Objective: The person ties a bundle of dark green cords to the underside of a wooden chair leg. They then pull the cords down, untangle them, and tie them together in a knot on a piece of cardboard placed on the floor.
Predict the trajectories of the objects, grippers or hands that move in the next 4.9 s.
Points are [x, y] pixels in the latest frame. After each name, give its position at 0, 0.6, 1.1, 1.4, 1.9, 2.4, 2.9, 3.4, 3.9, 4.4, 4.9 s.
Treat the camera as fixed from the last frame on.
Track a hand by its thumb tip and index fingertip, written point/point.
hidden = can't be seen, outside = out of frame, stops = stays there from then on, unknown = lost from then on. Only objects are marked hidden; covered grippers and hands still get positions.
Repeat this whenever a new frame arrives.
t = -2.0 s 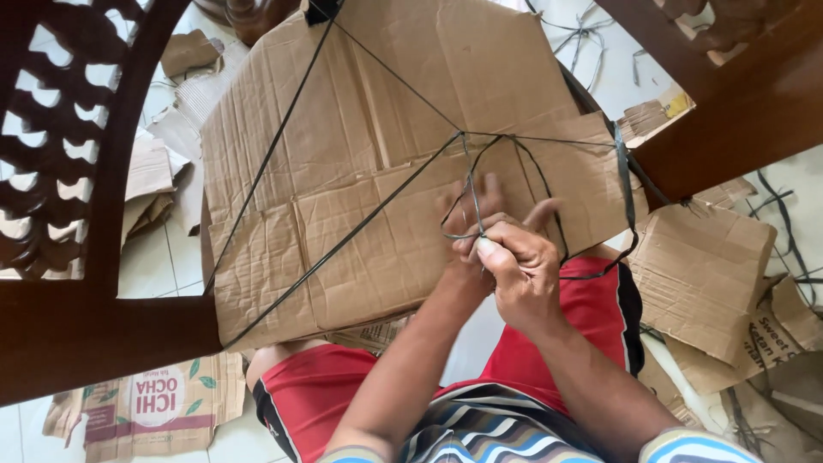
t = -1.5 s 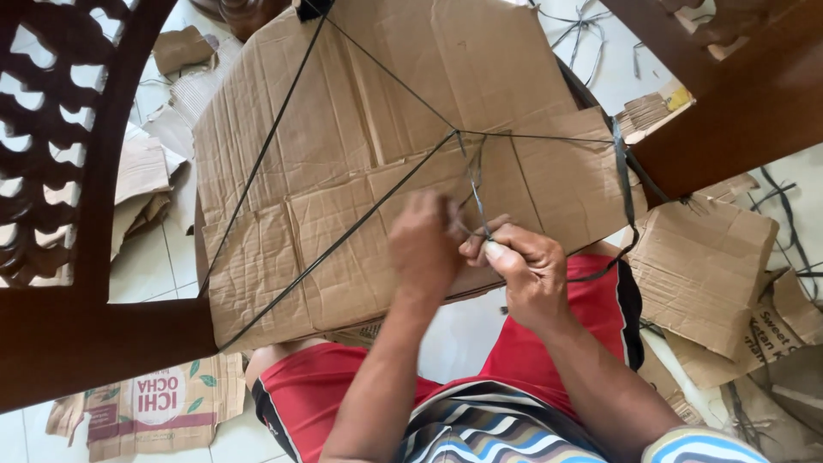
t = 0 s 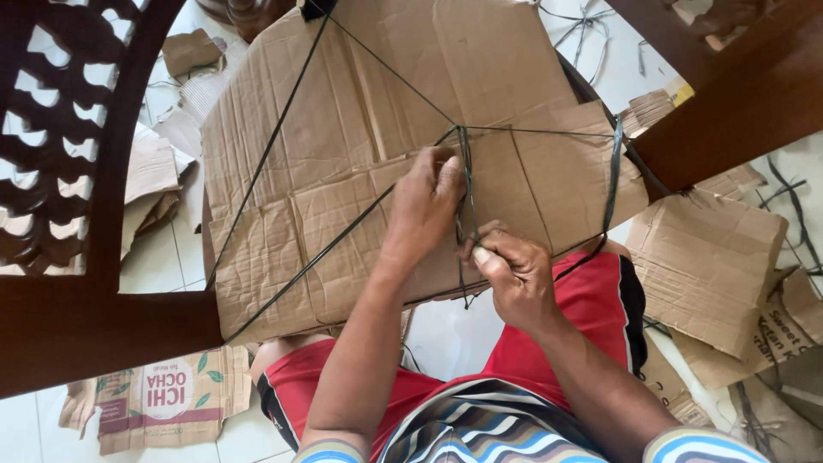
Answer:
dark green cord: [467, 174] [467, 173] [461, 173] [465, 172] [489, 153] [479, 154] [470, 142] [475, 122] [475, 124] [474, 127] [474, 132]
left hand: [453, 164]/[453, 153] [446, 146]/[441, 138] [441, 142]/[452, 142] [466, 126]/[461, 142] [464, 127]/[460, 137] [466, 126]/[461, 138] [463, 125]/[460, 138] [467, 121]/[462, 138] [466, 128]/[459, 142] [464, 124]/[462, 134] [464, 129]/[454, 145]
right hand: [477, 249]/[475, 272] [486, 251]/[483, 273] [465, 260]/[472, 277] [473, 261]/[479, 275] [567, 219]/[563, 231] [509, 180]/[540, 146] [485, 154]/[482, 159] [502, 94]/[506, 95] [492, 133]/[502, 138] [476, 161]/[485, 112] [467, 151]/[475, 159]

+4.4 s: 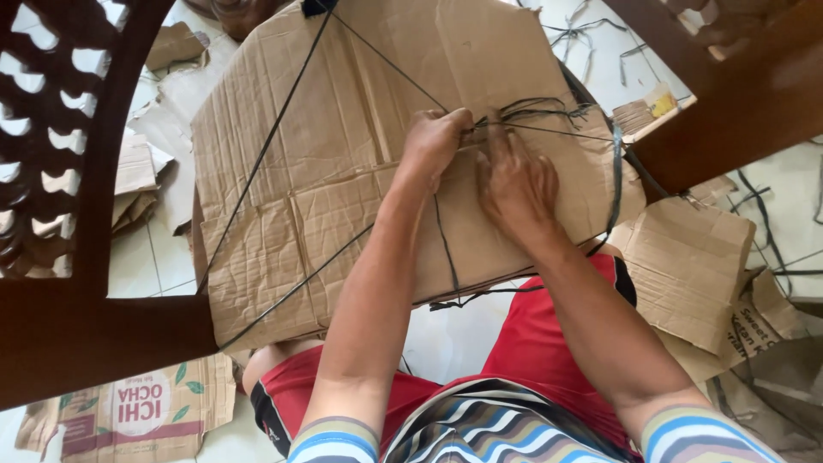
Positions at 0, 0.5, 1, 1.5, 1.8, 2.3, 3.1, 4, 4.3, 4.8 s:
dark green cord: [480, 125] [483, 130] [482, 122] [479, 119] [482, 123] [482, 128] [466, 133] [454, 130] [466, 134] [468, 136]
left hand: [469, 121]/[466, 132] [472, 127]/[462, 142] [474, 127]/[472, 138] [470, 124]/[462, 135] [471, 126]/[465, 135] [472, 127]/[467, 138] [454, 143]/[455, 138] [449, 141]/[449, 157] stops
right hand: [482, 159]/[492, 110] [475, 149]/[482, 157] [496, 86]/[504, 95] [492, 153]/[493, 140] [493, 132]/[507, 107] [479, 133]/[470, 148] [481, 155]/[470, 151] [474, 170]/[450, 139] [472, 161]/[463, 139] [469, 152]/[472, 151]

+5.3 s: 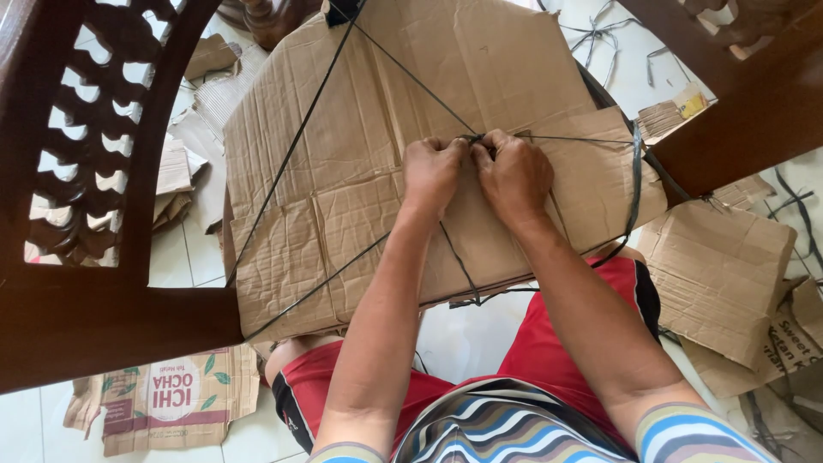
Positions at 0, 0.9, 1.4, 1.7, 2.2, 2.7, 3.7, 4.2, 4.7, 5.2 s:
left hand: [462, 145]/[461, 160] [464, 137]/[457, 154] [469, 136]/[460, 154] [469, 126]/[465, 150] [465, 135]/[460, 155] [463, 132]/[462, 147] [458, 133]/[468, 143] [471, 147]/[476, 144] [468, 150]/[474, 141] [465, 152]/[472, 147]
right hand: [478, 148]/[483, 150] [480, 186]/[472, 175] [484, 191]/[472, 172] [491, 176]/[482, 159] [495, 173]/[481, 163] [481, 149]/[480, 138] [472, 144]/[474, 139] [493, 138]/[495, 134] [503, 132]/[507, 128] [506, 127]/[508, 117]

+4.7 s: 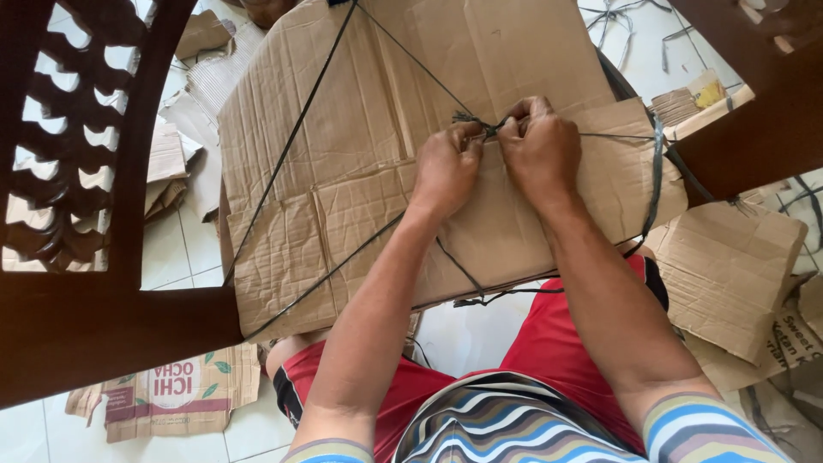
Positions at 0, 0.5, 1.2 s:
left hand: [477, 142]/[483, 133] [473, 144]/[481, 139] [448, 247]/[415, 206]
right hand: [513, 124]/[518, 119] [518, 118]/[520, 108] [525, 179]/[556, 121]

